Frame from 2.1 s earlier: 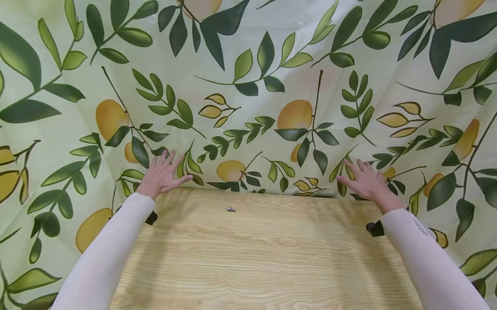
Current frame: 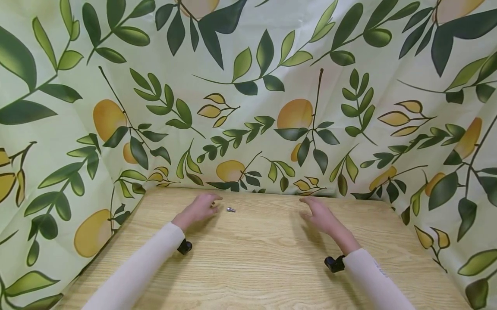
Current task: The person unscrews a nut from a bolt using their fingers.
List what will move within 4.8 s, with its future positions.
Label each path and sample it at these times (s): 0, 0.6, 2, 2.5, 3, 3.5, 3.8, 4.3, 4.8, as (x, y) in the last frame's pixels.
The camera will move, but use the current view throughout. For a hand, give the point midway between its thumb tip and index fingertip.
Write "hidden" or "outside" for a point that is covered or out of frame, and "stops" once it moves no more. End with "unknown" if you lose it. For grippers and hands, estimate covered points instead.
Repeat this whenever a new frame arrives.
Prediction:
small silver bolt: (231, 210) (232, 210) (259, 223) (262, 226) (263, 224) stops
small silver nut: (229, 209) (230, 210) (259, 223) (262, 224) stops
left hand: (221, 205) (231, 213) (260, 228) (265, 230) stops
right hand: (304, 207) (286, 218) (264, 219) (265, 225) stops

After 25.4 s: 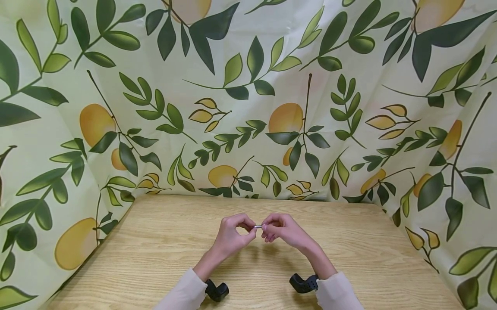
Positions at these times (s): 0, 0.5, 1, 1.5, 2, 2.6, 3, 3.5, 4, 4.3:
small silver nut: (263, 226) (263, 227) (263, 227) (263, 226) (263, 227) (265, 226) (265, 226) (266, 224) (270, 221) (273, 220)
left hand: (258, 231) (258, 231) (258, 231) (258, 231) (258, 230) (258, 231) (258, 231) (258, 230) (255, 228) (250, 223)
right hand: (264, 230) (264, 231) (264, 230) (264, 230) (264, 230) (265, 229) (267, 230) (267, 227) (271, 223) (275, 221)

